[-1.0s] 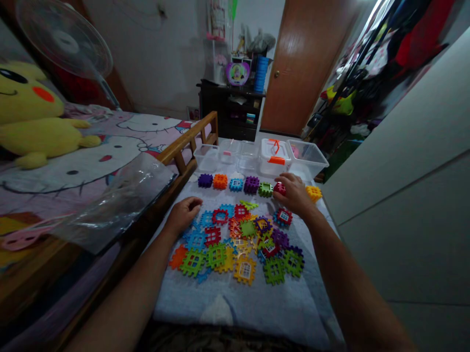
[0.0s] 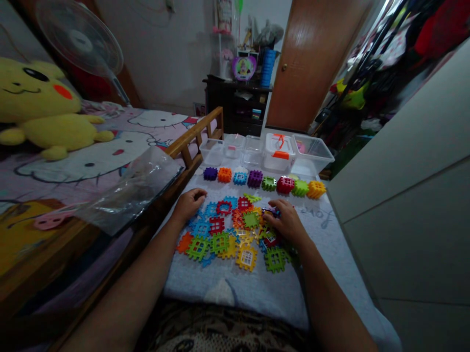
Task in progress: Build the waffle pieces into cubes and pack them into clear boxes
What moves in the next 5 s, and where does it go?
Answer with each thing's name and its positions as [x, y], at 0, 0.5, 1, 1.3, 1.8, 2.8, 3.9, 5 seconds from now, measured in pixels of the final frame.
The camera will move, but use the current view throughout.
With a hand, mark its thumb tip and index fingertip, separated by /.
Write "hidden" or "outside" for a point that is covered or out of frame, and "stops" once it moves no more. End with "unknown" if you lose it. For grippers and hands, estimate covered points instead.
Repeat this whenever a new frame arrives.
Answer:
dark purple waffle piece: [267, 213] [267, 214] [287, 205] [285, 205] [266, 178] [226, 202] [211, 171] [213, 170]
left hand: [205, 198]/[207, 195] [205, 198]/[207, 196] [205, 198]/[207, 195] [205, 198]/[207, 196] [205, 198]/[207, 196] [217, 202]/[220, 194] [205, 179]/[210, 167] [210, 179]/[218, 166]
right hand: [267, 213]/[267, 205] [271, 221]/[266, 208] [288, 207]/[289, 198] [284, 209]/[285, 201] [266, 185]/[264, 174] [266, 198]/[264, 191] [285, 217]/[286, 204] [285, 217]/[286, 203]

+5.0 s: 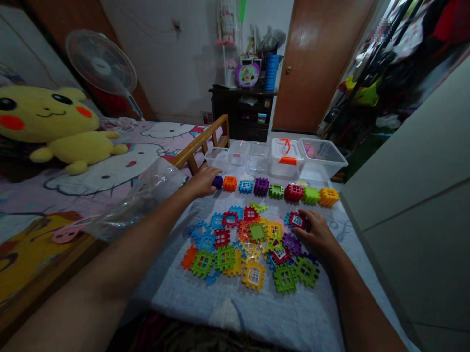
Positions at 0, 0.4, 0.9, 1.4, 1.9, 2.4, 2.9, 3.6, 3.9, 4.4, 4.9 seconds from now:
red waffle piece with window: [297, 220] [296, 220] [295, 219] [295, 219] [296, 219] [295, 219] [297, 218] [284, 221] [288, 218] [285, 217] [270, 218]
red waffle piece with round hole: [231, 219] [231, 219] [231, 219] [231, 219] [232, 215] [244, 220] [259, 226] [266, 226] [273, 216] hidden hidden
left hand: [215, 189]/[223, 175] [212, 238]/[217, 225] [222, 243]/[221, 226] [222, 231]/[226, 222] [224, 225]/[231, 215] [232, 212]/[236, 211] [261, 223]/[265, 225] [260, 230]/[266, 229] [269, 218]/[276, 210] [262, 212]/[266, 204] [210, 202]/[210, 198]
right hand: [295, 228]/[295, 212] [295, 227]/[294, 213] [293, 225]/[296, 212] [293, 226]/[294, 213] [293, 226]/[294, 214] [293, 226]/[294, 214] [294, 225]/[294, 212] [281, 228]/[281, 215] [285, 224]/[287, 211] [283, 223]/[285, 210] [270, 225]/[270, 211]

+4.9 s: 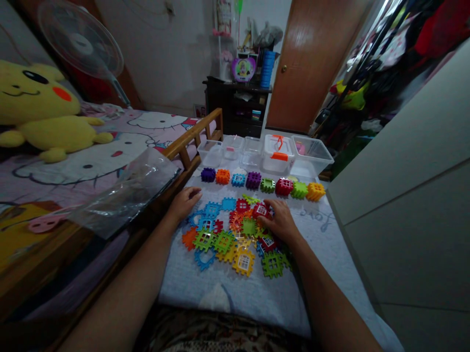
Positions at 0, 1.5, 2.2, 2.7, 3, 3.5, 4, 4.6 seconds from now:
red waffle piece with window: [261, 210] [259, 210] [287, 178] [287, 181] stops
light blue solid waffle piece: [282, 212] [282, 212] [282, 212] [282, 212] [282, 212] [282, 212] [275, 208] [274, 205]
left hand: [203, 194]/[202, 191] [203, 199]/[205, 196] [203, 198]/[205, 196] [203, 199]/[205, 196] [203, 199]/[205, 197] [203, 199]/[204, 197] [218, 200]/[220, 193] [223, 207]/[228, 201]
right hand: [260, 216]/[261, 204] [258, 218]/[257, 200] [288, 186]/[287, 171] [288, 187]/[286, 171] [294, 199]/[292, 188] [281, 219]/[280, 208] [277, 215]/[276, 202] [275, 213]/[276, 201]

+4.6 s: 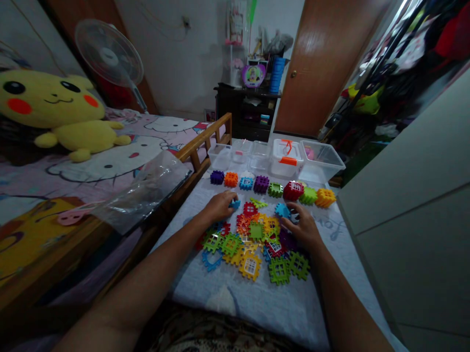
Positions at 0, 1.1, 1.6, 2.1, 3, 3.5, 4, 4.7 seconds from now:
light blue solid waffle piece: [234, 204] [258, 210] [262, 213] [263, 212] [262, 209] [258, 214] [256, 206] [250, 179]
left hand: [231, 209]/[236, 204] [254, 217]/[262, 201] [253, 219]/[268, 211] [258, 218]/[268, 211] [254, 214]/[273, 203] [250, 219]/[266, 210] [248, 212]/[265, 198] [243, 184]/[252, 173]
right hand: [283, 219]/[284, 206] [280, 220]/[277, 215] [285, 217]/[282, 212] stops

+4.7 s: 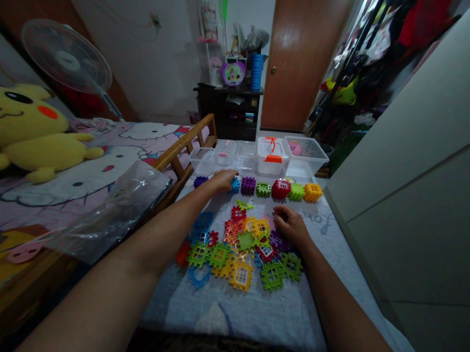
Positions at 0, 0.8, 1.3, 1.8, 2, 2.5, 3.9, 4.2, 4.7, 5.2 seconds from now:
light blue open waffle piece: [205, 219] [205, 219] [205, 219] [211, 217] [212, 208] [220, 211] stops
light blue waffle piece with window: hidden hidden [195, 244] [195, 244] [195, 244] [195, 244] [203, 240] [197, 227] [194, 232] [193, 234]
left hand: [229, 188]/[238, 175] [230, 189]/[240, 171] [195, 222]/[201, 209] [206, 228]/[210, 212] [207, 216]/[213, 208] [212, 222]/[223, 218] [214, 241]/[219, 231] [212, 226]/[216, 216] [202, 230]/[204, 218] [209, 237]/[207, 223]

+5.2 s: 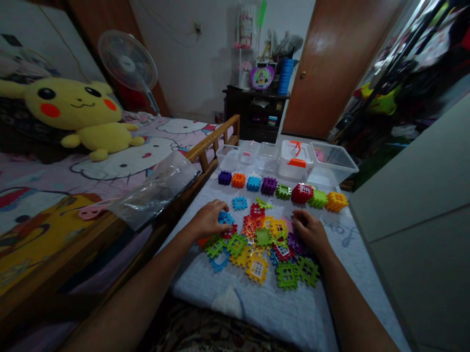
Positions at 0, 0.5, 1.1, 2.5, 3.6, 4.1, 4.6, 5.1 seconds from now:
light blue open waffle piece: [239, 203] [239, 203] [242, 202] [252, 185] [257, 181] stops
light blue waffle piece with window: [225, 217] [230, 209] [241, 200] [252, 182] [257, 178] stops
left hand: [230, 227]/[229, 214] [230, 217]/[235, 202] [241, 208]/[246, 196] [247, 192]/[254, 179] [251, 185]/[263, 171] [218, 213]/[224, 203] [250, 210]/[258, 203] [261, 211]/[272, 204]

